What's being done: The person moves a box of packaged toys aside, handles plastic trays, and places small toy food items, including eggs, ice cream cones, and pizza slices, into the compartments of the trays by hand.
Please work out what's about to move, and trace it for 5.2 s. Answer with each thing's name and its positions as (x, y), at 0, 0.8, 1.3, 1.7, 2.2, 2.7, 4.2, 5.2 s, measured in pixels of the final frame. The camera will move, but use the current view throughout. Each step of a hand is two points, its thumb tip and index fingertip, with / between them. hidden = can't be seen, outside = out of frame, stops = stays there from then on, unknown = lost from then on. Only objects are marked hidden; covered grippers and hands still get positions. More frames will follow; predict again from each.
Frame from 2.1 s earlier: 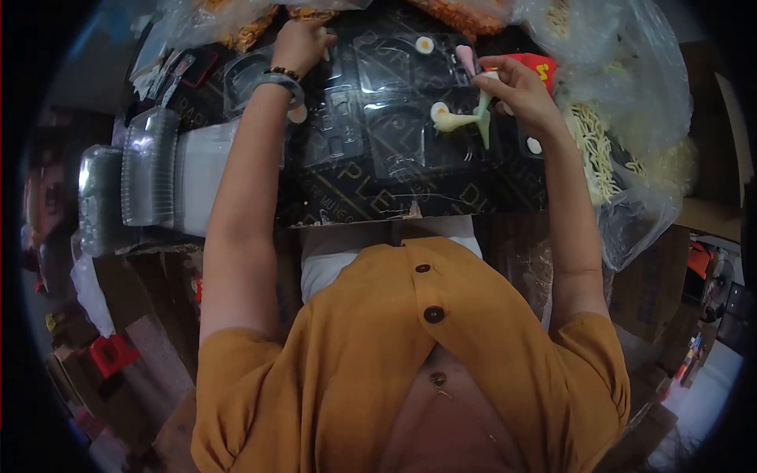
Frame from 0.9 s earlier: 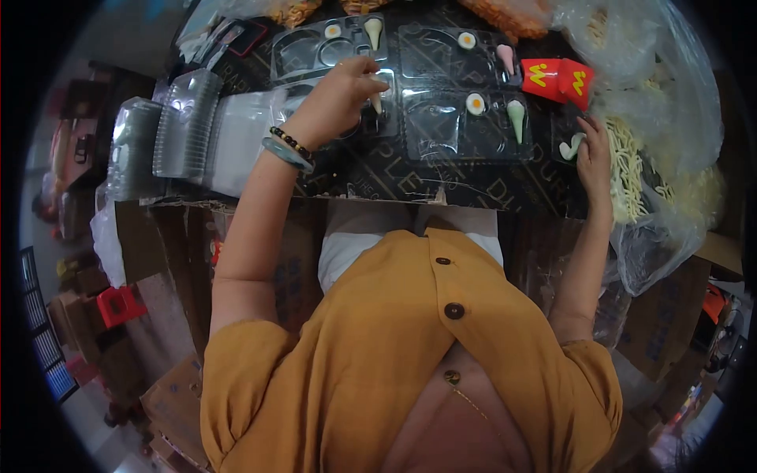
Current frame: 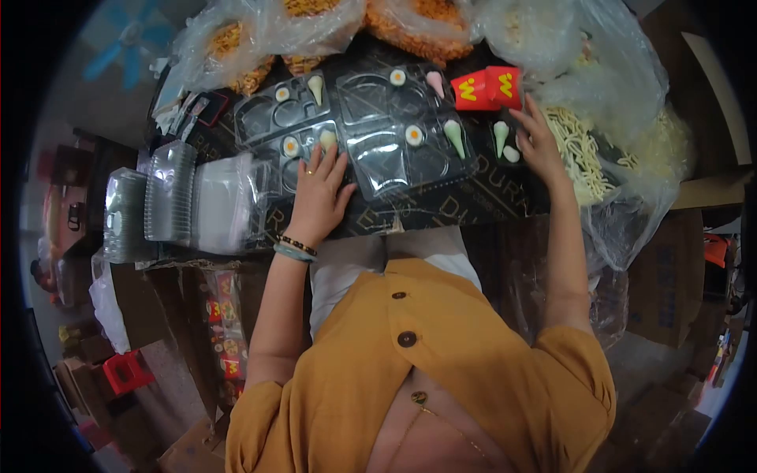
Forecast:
handful of orange toy burgers: hidden hidden outside (317, 85) (326, 77) (301, 121) (425, 62) hidden
left hand: (349, 185)/(345, 155) (318, 143)/(300, 125) (302, 138)/(287, 126) (305, 141)/(290, 130) (294, 109)/(294, 99) (291, 158)/(284, 136) (320, 162)/(301, 137) (321, 160)/(303, 138)
right hand: (523, 131)/(512, 110) (420, 17)/(424, 4) outside (305, 77)/(308, 83) (309, 66)/(314, 75) (290, 106)/(291, 113) (424, 65)/(424, 59) (427, 116)/(441, 112)

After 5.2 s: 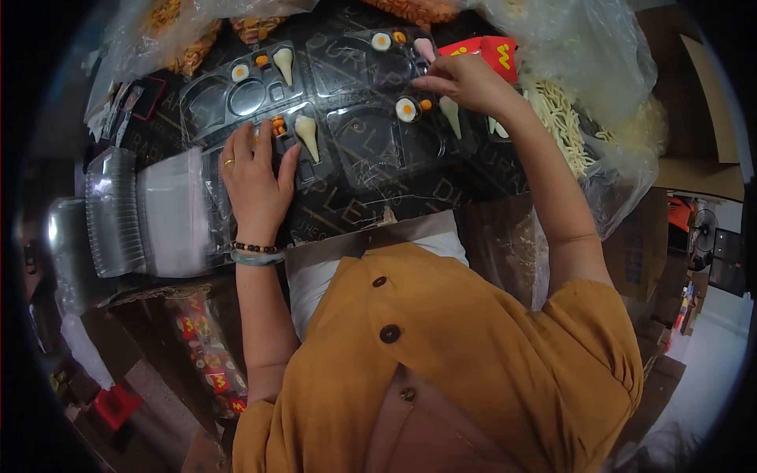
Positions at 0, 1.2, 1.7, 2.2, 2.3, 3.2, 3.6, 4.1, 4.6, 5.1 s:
handful of toy hot dogs: hidden hidden hidden hidden hidden hidden (232, 82) (323, 100) (409, 105) (397, 96)
toy hot dog: hidden hidden hidden hidden hidden hidden hidden (245, 78) (253, 72) (259, 68)
left hand: (292, 148)/(267, 122) (299, 143)/(274, 118) (395, 185)/(381, 141) unknown
right hand: (420, 89)/(434, 84) (517, 121)/(516, 115) (507, 118)/(512, 112) (426, 43)/(431, 51) (428, 38)/(431, 42) outside (231, 64)/(223, 61) (322, 72)/(301, 92) (411, 80)/(386, 94) (408, 76)/(386, 84)

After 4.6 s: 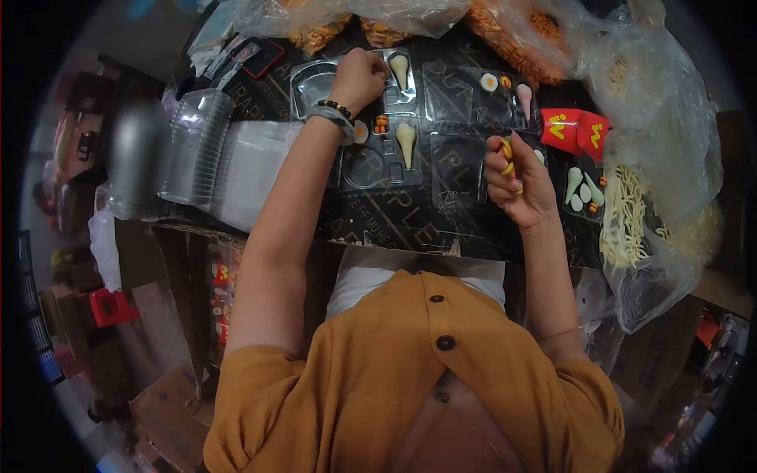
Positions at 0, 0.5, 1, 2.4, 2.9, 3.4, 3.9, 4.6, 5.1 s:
handful of toy hot dogs: (507, 158) (499, 146) (513, 153) (529, 163) (571, 189) (582, 204) (579, 203) (539, 171) (526, 168)
toy hot dog: hidden hidden (416, 117) (390, 141) stops
toy hot dog: hidden hidden hidden (520, 160) (522, 114) hidden hidden (514, 98) (514, 98)
left hand: (382, 74)/(382, 69) (437, 98)/(435, 94) (413, 117)/(418, 109) (523, 153)/(519, 147) (524, 113)/(524, 109) (513, 97)/(508, 91) (516, 97)/(511, 91) (485, 212)/(493, 195) (467, 216)/(482, 206)
right hand: (515, 136)/(491, 142) (513, 131)/(492, 132) (522, 134)/(499, 131) (530, 156)/(520, 148) (578, 173)/(566, 162) (590, 197)/(581, 191) (586, 202)/(578, 192) (540, 176)/(540, 169) (527, 170)/(531, 167)

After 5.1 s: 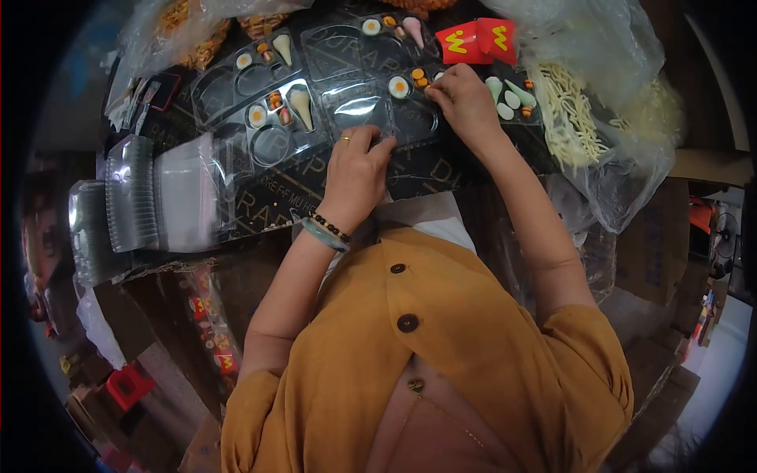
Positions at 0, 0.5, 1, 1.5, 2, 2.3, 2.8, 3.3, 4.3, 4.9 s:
red toy fry carton: (497, 39) (497, 39) (495, 32) (485, 20) (487, 18) (485, 20) (481, 15) (472, 7) stops
red toy fry carton: (458, 43) (458, 43) (458, 43) (464, 22) (472, 10) (474, 14) (476, 17) (469, 10) (456, 22) (456, 22)
small brown toy food piece: hidden hidden hidden hidden hidden hidden hidden (472, 36) (482, 64) (429, 117)
left hand: (381, 157)/(391, 142) (380, 158)/(390, 141) (412, 123)/(418, 100) (461, 44)/(459, 24) (466, 28)/(481, 13) (468, 30)/(480, 14) (464, 40)/(483, 27) (463, 34)/(483, 27) (493, 66)/(492, 56) (422, 129)/(420, 113)
right hand: (432, 93)/(437, 88) (488, 89)/(492, 86) (489, 39)/(511, 32) (493, 11)/(501, 13) (502, 29)/(507, 23) (487, 55)/(490, 44) (491, 44)/(491, 41) (481, 41)/(484, 35) (503, 66)/(494, 58) (448, 124)/(451, 119)

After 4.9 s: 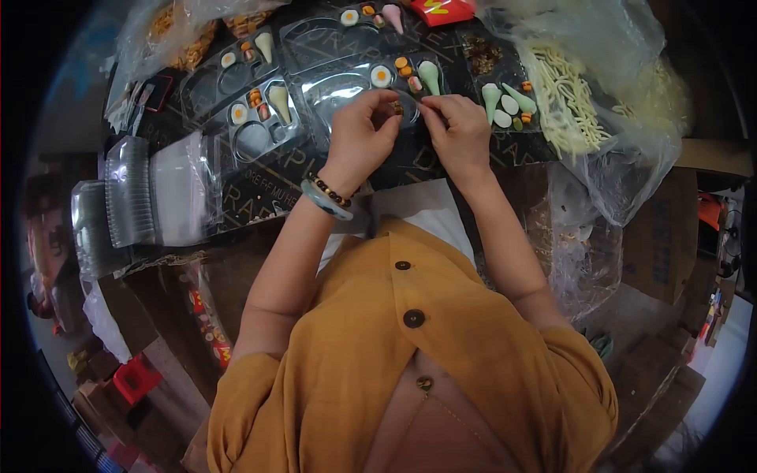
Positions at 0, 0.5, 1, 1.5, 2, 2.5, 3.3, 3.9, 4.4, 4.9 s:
small brown toy food piece: (414, 104) (441, 109) (441, 109) (426, 106) stops
small brown toy food piece: hidden hidden hidden hidden (511, 45) (507, 57) (443, 36) (383, 33) (385, 31) hidden
left hand: (400, 116)/(398, 99) (432, 119)/(429, 104) (436, 130)/(433, 106) (422, 119)/(430, 101) (430, 108)/(434, 98) (421, 129)/(427, 107) (418, 132)/(421, 104) (383, 57)/(380, 37) (387, 53)/(385, 36) (391, 54)/(391, 32)
right hand: (427, 109)/(430, 104) (455, 112)/(457, 104) (490, 54)/(495, 44) (492, 51)/(498, 46) (507, 50)/(511, 44) (508, 58)/(510, 50) (457, 40)/(451, 37) (397, 38)/(396, 33) (397, 43)/(398, 41) (462, 28)/(457, 23)

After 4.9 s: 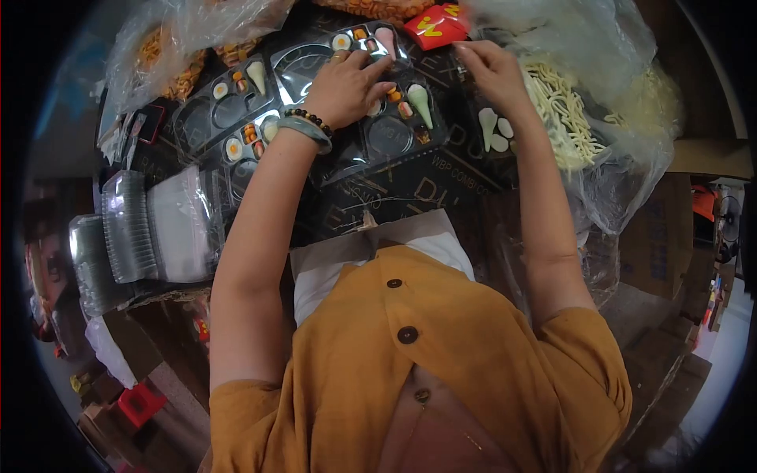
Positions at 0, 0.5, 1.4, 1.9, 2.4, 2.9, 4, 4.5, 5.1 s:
small brown toy food piece: hidden (484, 84) (498, 60) (283, 161) (280, 169) (280, 176) hidden (280, 170) (280, 170)
small brown toy food piece: hidden hidden hidden hidden hidden hidden hidden (489, 78) (397, 51)
left hand: (387, 84)/(386, 60) (402, 88)/(388, 66) (372, 89)/(365, 69) (270, 220)/(247, 195) (277, 214)/(259, 189) (277, 213)/(260, 187) (297, 198)/(275, 170) (295, 192)/(266, 159) (236, 161)/(217, 144)
right hand: (458, 53)/(452, 47) (490, 87)/(490, 76) (492, 64)/(497, 62) (279, 172)/(286, 162) (273, 173)/(275, 163) (282, 184)/(276, 176) (411, 106)/(412, 92) (492, 82)/(494, 75) (398, 56)/(400, 34)

